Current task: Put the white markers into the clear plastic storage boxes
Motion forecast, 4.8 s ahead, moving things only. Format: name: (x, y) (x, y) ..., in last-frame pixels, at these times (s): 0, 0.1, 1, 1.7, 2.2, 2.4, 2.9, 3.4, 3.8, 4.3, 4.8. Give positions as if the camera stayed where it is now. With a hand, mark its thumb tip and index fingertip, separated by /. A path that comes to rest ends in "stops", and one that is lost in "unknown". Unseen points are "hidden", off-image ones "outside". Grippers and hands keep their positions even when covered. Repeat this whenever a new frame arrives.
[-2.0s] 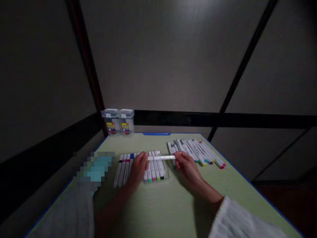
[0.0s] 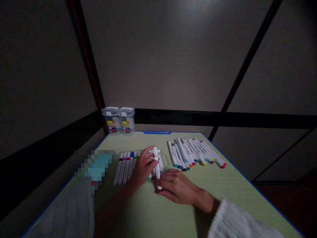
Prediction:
white marker with dark red band: (157, 167) (158, 166) (162, 163) (161, 166) (162, 166) (162, 166) (162, 165) (162, 165) (161, 165) (161, 169) (161, 169)
left hand: (159, 162)/(155, 148) (160, 164)/(155, 146) (156, 170)/(166, 162) (157, 172)/(166, 163) (157, 171)/(164, 163) (157, 171)/(164, 163) (157, 172)/(164, 163) (158, 172)/(165, 163) (158, 172)/(165, 163) (157, 172)/(165, 164) (150, 171)/(156, 164)
right hand: (158, 194)/(156, 188) (159, 192)/(156, 186) (161, 180)/(158, 177) (164, 182)/(160, 169) (164, 181)/(159, 169) (164, 181)/(159, 169) (165, 178)/(159, 167) stops

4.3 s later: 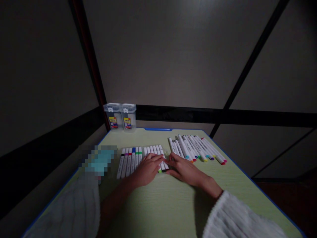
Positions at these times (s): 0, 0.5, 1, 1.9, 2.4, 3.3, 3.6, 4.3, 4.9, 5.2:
left hand: (159, 167)/(167, 159) (152, 165)/(158, 159) (105, 179)/(111, 172) (123, 173)/(125, 162) (142, 171)/(140, 154) (139, 159)/(139, 153) (126, 153)/(133, 151) (132, 156)/(140, 154) (135, 151)/(140, 151) (135, 150)/(140, 151)
right hand: (167, 173)/(162, 162) (167, 172)/(163, 163) (168, 172)/(163, 164) (168, 173)/(164, 164) (166, 174)/(165, 164) (173, 176)/(169, 166) (174, 178)/(170, 167) stops

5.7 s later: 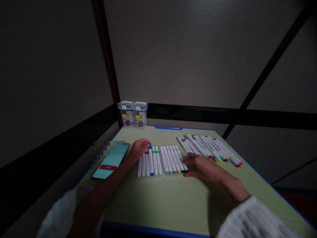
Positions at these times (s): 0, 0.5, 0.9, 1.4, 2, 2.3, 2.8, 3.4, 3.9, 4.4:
white marker with blue cap: (151, 159) (154, 155) (161, 155) (166, 151) stops
left hand: (150, 145)/(151, 144) (150, 140)/(149, 138) (155, 140)/(153, 138) (150, 151)/(156, 141) (150, 151)/(155, 141) (151, 151)/(156, 141) (152, 151)/(157, 142) stops
right hand: (186, 174)/(182, 165) (178, 157)/(179, 161) (163, 160)/(170, 160) (168, 155)/(174, 156) stops

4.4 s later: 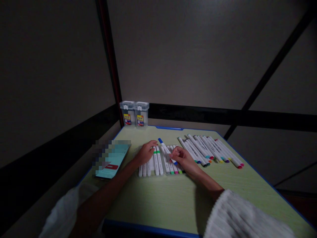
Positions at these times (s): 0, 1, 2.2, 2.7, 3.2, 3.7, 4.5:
white marker with blue cap: (168, 151) (167, 151) (167, 151) (167, 151) (167, 152) (165, 153) (158, 154)
white marker with green band: (159, 160) (154, 154) (152, 161) stops
left hand: (154, 149)/(159, 143) (155, 142)/(150, 138) (153, 154)/(151, 142) (153, 156)/(152, 147) (156, 151)/(155, 140) (162, 150)/(162, 142) (159, 151)/(156, 136)

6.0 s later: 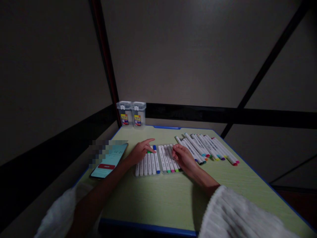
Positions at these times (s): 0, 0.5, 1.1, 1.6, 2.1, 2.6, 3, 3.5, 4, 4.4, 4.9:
left hand: (146, 151)/(155, 140) (145, 152)/(156, 143) (146, 152)/(156, 144) (145, 149)/(154, 143) (147, 150)/(155, 149) (142, 145)/(149, 142) (138, 144)/(139, 144) (137, 144)/(138, 144) (138, 142)/(138, 139) (143, 148)/(141, 143) (144, 150)/(142, 144)
right hand: (172, 146)/(175, 151) (176, 144)/(177, 148) (182, 140)/(183, 144) (182, 152)/(176, 151) (180, 155)/(172, 153) (181, 154)/(174, 150) (186, 152)/(181, 147) (185, 152)/(184, 150) stops

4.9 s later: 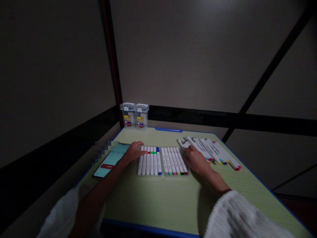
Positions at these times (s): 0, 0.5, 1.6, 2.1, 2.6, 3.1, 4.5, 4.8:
white marker with purple band: (145, 161) (145, 161) (145, 161) (145, 161) (144, 160) (144, 159) (166, 159) (167, 158)
left hand: (146, 152)/(144, 145) (142, 145)/(144, 147) (140, 148)/(145, 148) (141, 146)/(145, 148) (145, 145)/(146, 146) (146, 144)/(145, 143) (143, 143)/(146, 146) (140, 144)/(143, 149)
right hand: (185, 156)/(184, 154) (185, 156)/(184, 154) (186, 155)/(185, 155) (187, 155)/(185, 155) (187, 155)/(185, 155) (187, 155)/(185, 155) (166, 160)/(173, 163) (166, 160)/(174, 163)

